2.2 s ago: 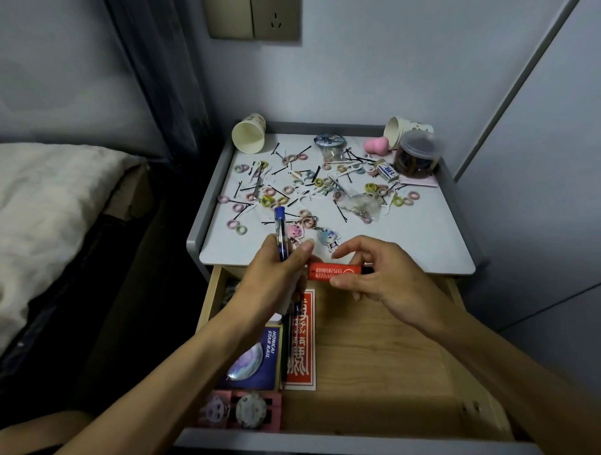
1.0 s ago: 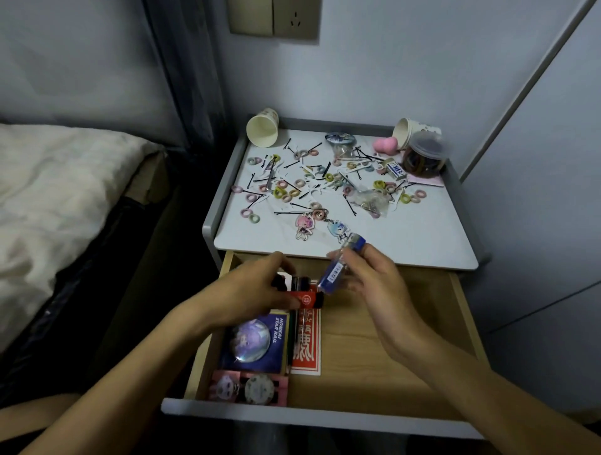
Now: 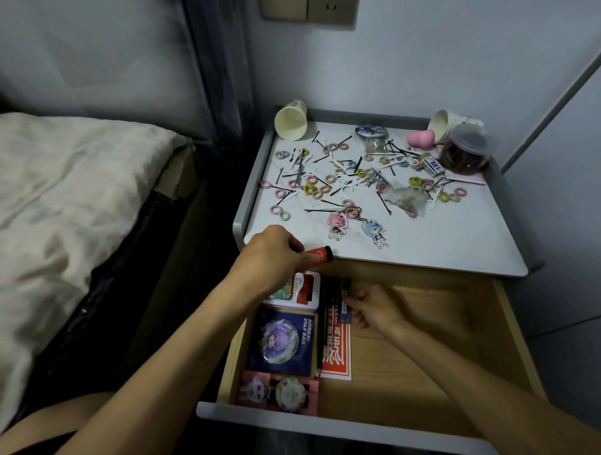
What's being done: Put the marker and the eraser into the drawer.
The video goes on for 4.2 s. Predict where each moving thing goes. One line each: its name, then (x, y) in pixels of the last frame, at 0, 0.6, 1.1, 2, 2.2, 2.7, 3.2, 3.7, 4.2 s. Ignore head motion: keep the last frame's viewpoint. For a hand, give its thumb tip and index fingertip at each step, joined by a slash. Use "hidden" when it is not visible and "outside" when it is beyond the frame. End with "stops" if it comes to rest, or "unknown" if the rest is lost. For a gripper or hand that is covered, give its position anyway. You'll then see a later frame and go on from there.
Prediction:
red lighter with black top: (317, 255) (334, 246) (374, 275) (358, 299) (356, 300) stops
white lighter with black top: hidden hidden (323, 316) (316, 277) (305, 271) (305, 273) (314, 280) (338, 299) (379, 305)
left hand: (322, 253)/(306, 261) (335, 256)/(325, 256) (368, 285)/(367, 295) (314, 255)/(310, 234) (311, 244)/(304, 231) (307, 239)/(311, 238) (318, 250)/(321, 250) (344, 273)/(344, 271) (293, 285)/(273, 277)
right hand: (343, 299)/(351, 305) (349, 278)/(343, 280) (379, 275)/(362, 266) (355, 299)/(358, 299) (354, 300)/(357, 298) (354, 302)/(359, 300) (357, 304)/(365, 300) (334, 298)/(330, 298) (374, 310)/(378, 303)

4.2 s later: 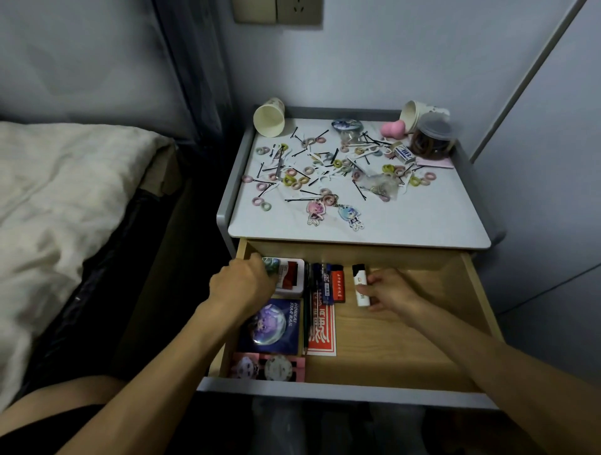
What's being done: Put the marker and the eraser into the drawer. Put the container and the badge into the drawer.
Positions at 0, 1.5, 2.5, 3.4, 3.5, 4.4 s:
round dark container with clear lid: (433, 137) (433, 137) (434, 130) (418, 122) (416, 123) (366, 195)
round blue anime badge: (347, 125) (347, 125) (347, 125) (351, 125) (350, 125) (324, 175)
left hand: (275, 269)/(257, 263) (321, 175)/(326, 180) (372, 150)/(376, 149) (356, 121)/(335, 116) (356, 123)/(335, 116) (322, 173)/(333, 185)
right hand: (355, 290)/(359, 284) (389, 187)/(386, 182) (419, 145)/(442, 114) (401, 136)/(421, 103) (400, 141)/(418, 107) (340, 230)/(358, 164)

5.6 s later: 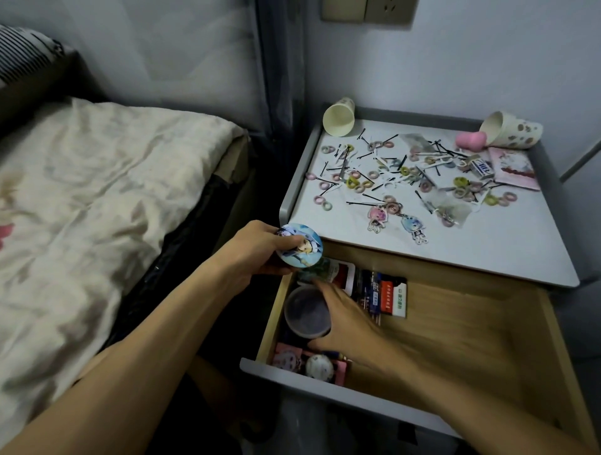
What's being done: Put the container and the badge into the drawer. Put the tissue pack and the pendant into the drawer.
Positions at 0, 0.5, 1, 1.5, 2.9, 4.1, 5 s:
round blue anime badge: (300, 246) (319, 269) (308, 305) (309, 306) hidden (320, 307) (320, 307)
pink makeup sponge: (470, 141) (470, 141) (470, 141) (470, 141) (480, 140) (501, 185) (508, 205)
pink tissue pack: (513, 168) (513, 168) (513, 168) (513, 168) (497, 165) (512, 224) (509, 237)
pink and blue cartoon pendants: (394, 219) (394, 219) (394, 219) (394, 219) (394, 219) (394, 219) (413, 224)
left hand: (304, 239)/(302, 249) (317, 261)/(318, 271) (299, 233)/(296, 236) (315, 235)/(313, 241) (483, 136)/(491, 132) (485, 200)/(505, 168) (400, 219)/(380, 212)
right hand: (305, 346)/(308, 276) (301, 296)/(320, 231) (298, 333)/(303, 267) (305, 312)/(310, 268) (482, 174)/(515, 150) (514, 183)/(493, 183) (509, 202)/(503, 205)

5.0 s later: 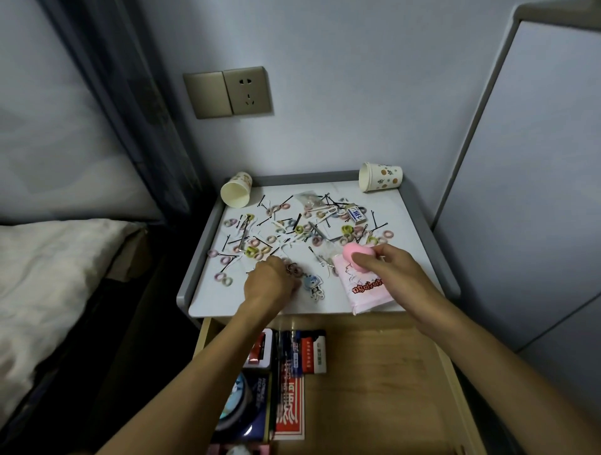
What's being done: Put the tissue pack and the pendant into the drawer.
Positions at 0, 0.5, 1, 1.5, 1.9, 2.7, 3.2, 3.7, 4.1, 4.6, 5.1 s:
pink makeup sponge: (358, 255) (359, 258) (348, 258) (336, 272) (368, 371) (364, 370) (367, 368) (376, 362) (379, 349) hidden hidden
pink tissue pack: (364, 283) (365, 286) (355, 285) (340, 298) (379, 395) (375, 356) (376, 353) (384, 374) (385, 365) (391, 362) (394, 361)
pink and blue cartoon pendants: (306, 281) (314, 272) (303, 273) (286, 283) (279, 350) (284, 354) (299, 346) (297, 345) (295, 346) (296, 350) (298, 350)
left hand: (295, 278)/(279, 274) (325, 280)/(293, 266) (310, 283)/(294, 272) (297, 285)/(286, 277) (293, 350)/(284, 343) (296, 354)/(288, 337) (310, 346)/(305, 327) (310, 344)/(304, 325) (307, 344)/(302, 327) (308, 350)/(301, 335) (310, 350)/(303, 332)
right hand: (355, 253)/(356, 255) (356, 257)/(358, 257) (346, 257)/(347, 257) (340, 276)/(334, 271) (367, 371)/(366, 369) (369, 390)/(353, 358) (376, 382)/(357, 348) (379, 368)/(374, 340) (382, 364)/(378, 329) (391, 371)/(390, 329) (415, 373)/(414, 338)

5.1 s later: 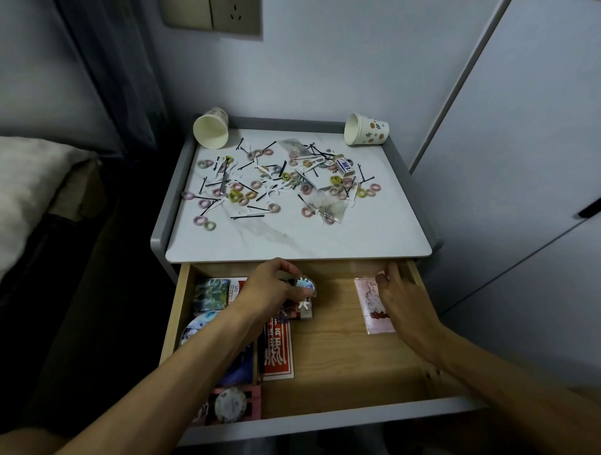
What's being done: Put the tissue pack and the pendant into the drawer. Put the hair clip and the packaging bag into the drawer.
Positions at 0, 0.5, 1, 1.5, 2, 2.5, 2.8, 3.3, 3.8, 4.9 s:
pink and blue cartoon pendants: (301, 292) (307, 290) (307, 302) (301, 317) (298, 339) (293, 335) stops
left hand: (310, 292)/(301, 276) (308, 285)/(309, 272) (308, 289)/(307, 273) (308, 298)/(310, 284) (291, 318)/(295, 307) (291, 312)/(294, 300) (293, 311)/(293, 299) (294, 306)/(292, 299) (295, 229)/(296, 232) (263, 159)/(270, 158)
right hand: (394, 315)/(394, 284) (359, 297)/(363, 285) (311, 306)/(312, 297) (297, 323)/(297, 320) (294, 353)/(297, 344) (303, 339)/(305, 336) (306, 331)/(311, 340) (312, 319)/(324, 329) (342, 249)/(340, 251) (328, 154)/(322, 148)

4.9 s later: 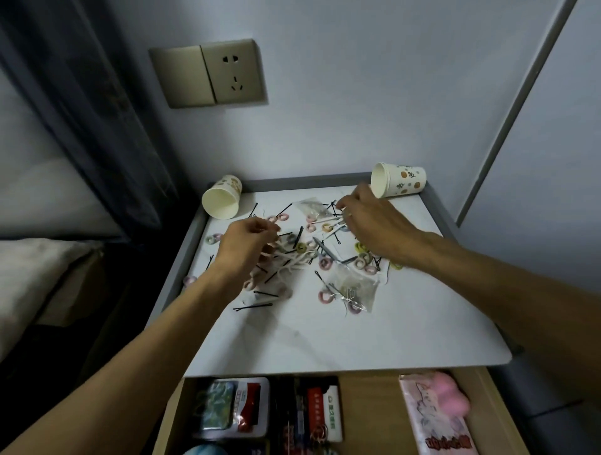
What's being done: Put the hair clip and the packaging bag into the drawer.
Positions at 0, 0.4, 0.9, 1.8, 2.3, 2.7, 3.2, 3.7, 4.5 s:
long silver hair clip: (326, 250) (313, 238) (295, 221) (359, 343) (352, 327) (371, 325) (333, 360) (335, 378) (316, 375)
silver metal hair clip: (230, 255) (230, 255) hidden hidden hidden hidden (315, 350) (323, 383) (300, 398)
left hand: (269, 234)/(276, 233) (215, 245)/(218, 243) (233, 257)/(225, 252) (252, 283)/(259, 294) (283, 285)/(273, 284) (297, 261)/(288, 276) (313, 363)/(335, 380) (327, 360)/(335, 401) (324, 373)/(340, 394)
right hand: (347, 219)/(340, 212) (321, 246)/(335, 249) (305, 221)/(310, 224) (343, 330)/(343, 343) (343, 324)/(344, 335) (354, 307)/(355, 317) (328, 363)/(326, 374) (331, 369)/(340, 365) (322, 363)/(326, 352)

